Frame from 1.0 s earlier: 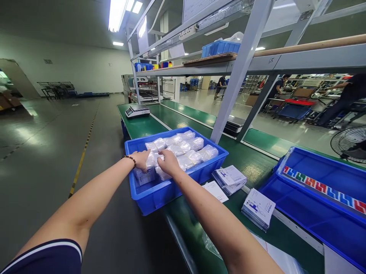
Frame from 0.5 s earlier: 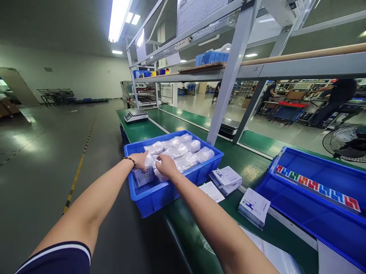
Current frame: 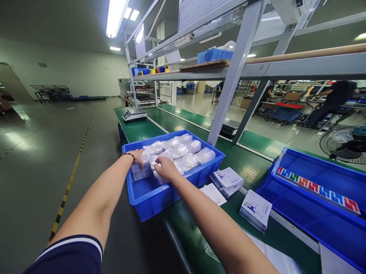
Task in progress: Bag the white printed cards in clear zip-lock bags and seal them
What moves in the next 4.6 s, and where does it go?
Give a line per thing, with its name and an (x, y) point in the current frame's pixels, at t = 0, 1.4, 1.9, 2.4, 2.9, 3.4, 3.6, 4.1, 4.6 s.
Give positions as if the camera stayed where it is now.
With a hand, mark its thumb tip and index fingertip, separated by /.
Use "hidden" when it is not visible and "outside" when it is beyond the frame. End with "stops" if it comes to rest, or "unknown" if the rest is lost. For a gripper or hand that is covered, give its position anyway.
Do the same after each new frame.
bundle of bagged cards: (160, 169) (166, 177) stops
large clear plastic wrapper bag: (212, 250) (212, 250) (212, 250) (212, 250) (212, 250) (212, 250) (212, 250) (219, 242) outside
stack of clear zip-lock bags: (276, 257) (276, 257) (276, 257) (276, 257) (276, 257) outside outside outside outside
right hand: (155, 164)/(154, 162) outside outside outside outside outside/(265, 244) outside/(274, 268) outside outside

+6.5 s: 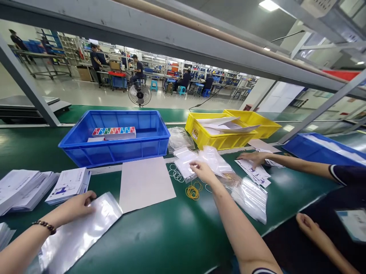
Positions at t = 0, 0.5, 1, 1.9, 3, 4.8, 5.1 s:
stack of white printed cards: hidden hidden hidden outside (134, 213) (153, 200) (152, 170)
left hand: (96, 205)/(97, 200) (90, 258)/(93, 245) unknown
right hand: (191, 167)/(188, 165) (195, 191)/(194, 194) (197, 184)/(196, 178) (190, 188)/(189, 188) (141, 218)/(141, 218) (182, 178)/(181, 172) (180, 178)/(180, 172)

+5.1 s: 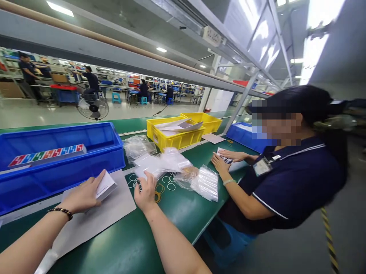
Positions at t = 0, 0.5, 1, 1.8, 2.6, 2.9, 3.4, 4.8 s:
stack of white printed cards: (105, 186) (105, 190) (108, 194) (114, 201) (87, 228) (74, 238) (76, 228) (77, 230)
white printed card: hidden hidden hidden hidden hidden (73, 232) (88, 266) (88, 266)
right hand: (139, 185)/(137, 179) (134, 188)/(132, 183) (137, 184)/(135, 182) (124, 195)/(123, 194) (99, 219)/(104, 231) (102, 217)/(108, 219) (116, 217)/(108, 214) (119, 210)/(116, 211)

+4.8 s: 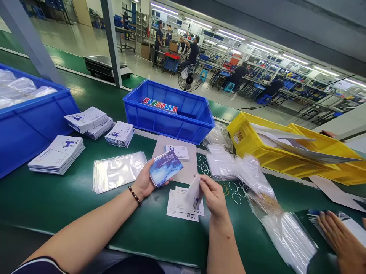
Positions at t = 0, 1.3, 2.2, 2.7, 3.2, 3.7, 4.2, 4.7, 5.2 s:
white printed card: (194, 192) (185, 206) hidden hidden hidden hidden hidden hidden hidden
white printed card: hidden hidden hidden (174, 176) (188, 200) hidden hidden hidden hidden
white printed card: hidden hidden hidden hidden hidden hidden (172, 175) (195, 205) hidden
left hand: (156, 158)/(167, 160) (164, 167)/(168, 162) (159, 161)/(168, 163) (164, 169)/(167, 164) (160, 162)/(169, 163) (159, 162)/(168, 164) (163, 167)/(166, 164) (159, 161)/(170, 163) (162, 165)/(169, 165)
right hand: (198, 180)/(193, 178) (188, 175)/(187, 180) (199, 189)/(192, 180) (180, 179)/(178, 187) (193, 185)/(188, 185) (189, 190)/(180, 184) (182, 181)/(179, 186) (196, 185)/(191, 187) (184, 190)/(175, 186)

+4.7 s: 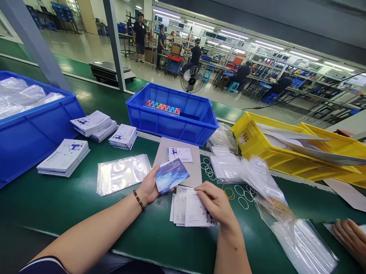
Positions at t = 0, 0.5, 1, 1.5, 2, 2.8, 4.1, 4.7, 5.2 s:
small stack of white printed cards: (181, 155) (181, 155) (181, 155) (181, 155) (181, 155) (181, 155) (181, 155) (176, 155) (163, 179)
left hand: (162, 163)/(173, 165) (165, 168)/(171, 167) (164, 166)/(172, 166) (161, 163)/(173, 167) (167, 171)/(172, 168) (166, 169)/(173, 168) (169, 172)/(174, 180) (172, 177)/(174, 183) (150, 157)/(174, 166)
right hand: (199, 189)/(195, 190) (187, 193)/(178, 189) (190, 185)/(186, 187) (209, 184)/(203, 181) (185, 193)/(175, 189) (205, 180)/(201, 180) (189, 171)/(186, 157) (179, 167)/(175, 147) (169, 196)/(157, 165)

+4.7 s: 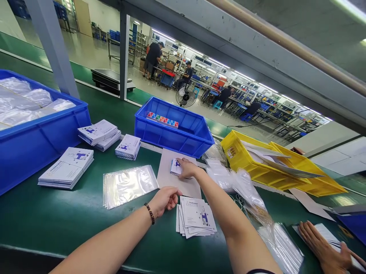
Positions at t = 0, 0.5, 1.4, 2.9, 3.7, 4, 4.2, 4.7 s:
small stack of white printed cards: (178, 167) (174, 191) (176, 181) (177, 184) (179, 187) (180, 188) (174, 187) (181, 188)
white printed card: hidden hidden hidden hidden hidden (183, 189) (191, 190) (194, 218)
left hand: (179, 188)/(181, 194) (160, 169)/(181, 178) (167, 172)/(175, 172) (166, 173)/(176, 177) (171, 177)/(176, 177) (174, 183)/(175, 178) (175, 181)/(176, 178) (173, 180)/(176, 178)
right hand: (180, 178)/(176, 159) (181, 206)/(168, 177) (209, 184)/(203, 184) (215, 190)/(210, 189) (215, 202)/(209, 197) (194, 195)/(192, 201) (201, 189)/(199, 193) (199, 200)/(193, 194)

